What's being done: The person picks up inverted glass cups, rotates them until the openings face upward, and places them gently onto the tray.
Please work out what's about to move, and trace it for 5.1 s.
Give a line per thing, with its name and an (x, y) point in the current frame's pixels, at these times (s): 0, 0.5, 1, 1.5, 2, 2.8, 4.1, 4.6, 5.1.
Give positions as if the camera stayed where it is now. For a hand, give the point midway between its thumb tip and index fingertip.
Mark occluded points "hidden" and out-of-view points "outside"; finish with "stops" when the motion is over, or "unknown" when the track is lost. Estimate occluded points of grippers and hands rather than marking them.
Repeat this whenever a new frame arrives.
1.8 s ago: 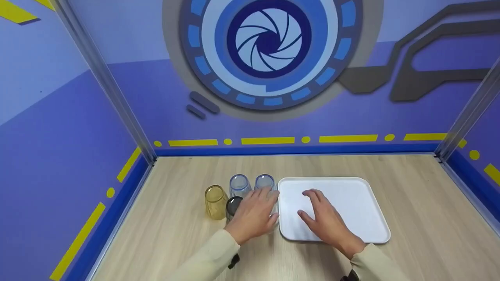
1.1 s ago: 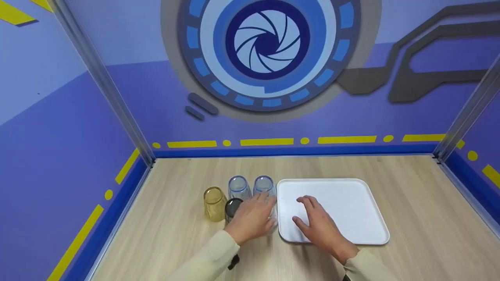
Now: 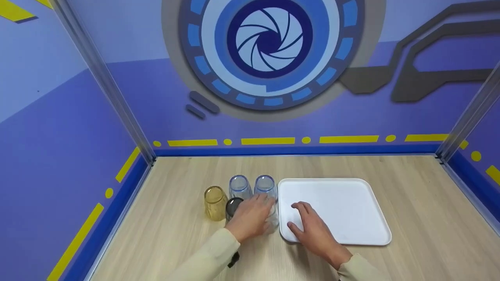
clear glass cup: (270, 219) (270, 219) (270, 218) (270, 218) (270, 218) (275, 212) (280, 213) (283, 214) (284, 214)
left hand: (275, 214) (276, 213) (276, 213) (275, 214) (275, 213) (279, 207) (280, 203) (278, 199) (278, 197)

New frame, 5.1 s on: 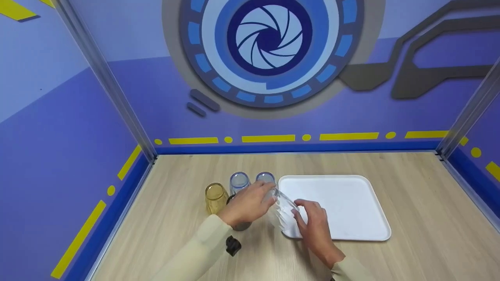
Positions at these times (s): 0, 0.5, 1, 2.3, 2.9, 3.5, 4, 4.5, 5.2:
clear glass cup: (284, 210) (285, 210) (287, 209) (288, 206) (291, 206) (294, 208) (296, 209) (296, 210) (299, 211)
left hand: (278, 193) (279, 192) (279, 191) (280, 192) (286, 202) (296, 207) (301, 210) (305, 211) (306, 211)
right hand: (296, 209) (298, 208) (303, 207) (309, 204) (311, 204) (311, 206) (311, 206) (313, 206) (317, 203)

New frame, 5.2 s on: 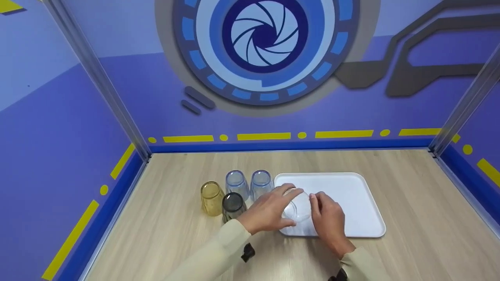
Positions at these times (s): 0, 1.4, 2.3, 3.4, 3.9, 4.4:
right hand: (313, 201) (339, 200) (360, 200) (378, 209) (381, 214) (382, 214)

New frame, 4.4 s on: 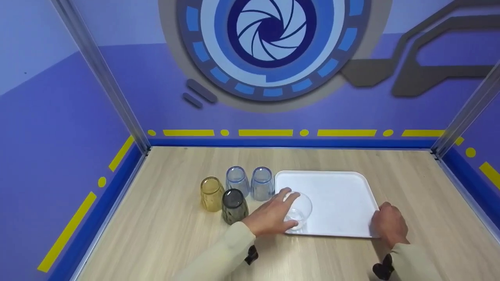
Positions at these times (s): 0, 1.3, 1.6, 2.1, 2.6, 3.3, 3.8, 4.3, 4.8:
left hand: (302, 210) (265, 204) (252, 201) (234, 200) (223, 197) (221, 193) (222, 197) (225, 204) (229, 206)

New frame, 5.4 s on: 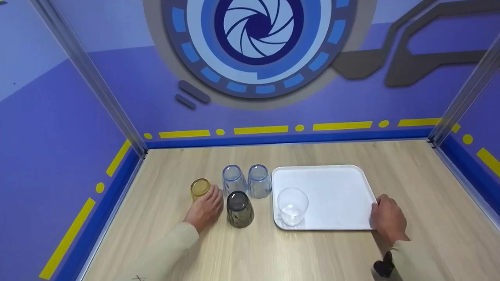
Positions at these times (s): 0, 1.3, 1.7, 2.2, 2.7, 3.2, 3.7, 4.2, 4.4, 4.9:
amber glass cup: (203, 192) (197, 173) (199, 168) (203, 162) (218, 159) (231, 156) (242, 154) (251, 153) (254, 152) (263, 154)
left hand: (222, 202) (212, 181) (214, 173) (219, 165) (229, 160) (238, 156) (247, 154) (256, 152) (259, 152) (267, 153)

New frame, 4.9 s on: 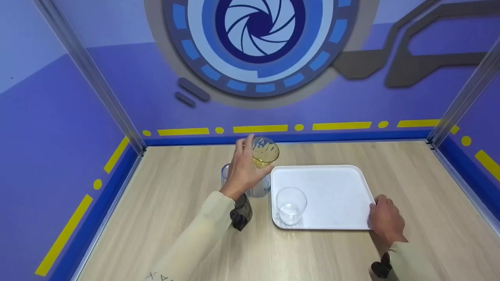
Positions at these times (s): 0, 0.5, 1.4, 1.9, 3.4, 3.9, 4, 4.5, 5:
amber glass cup: (262, 153) (271, 157) (282, 161) (284, 166) (285, 169) stops
left hand: (267, 152) (274, 157) (285, 162) (289, 166) stops

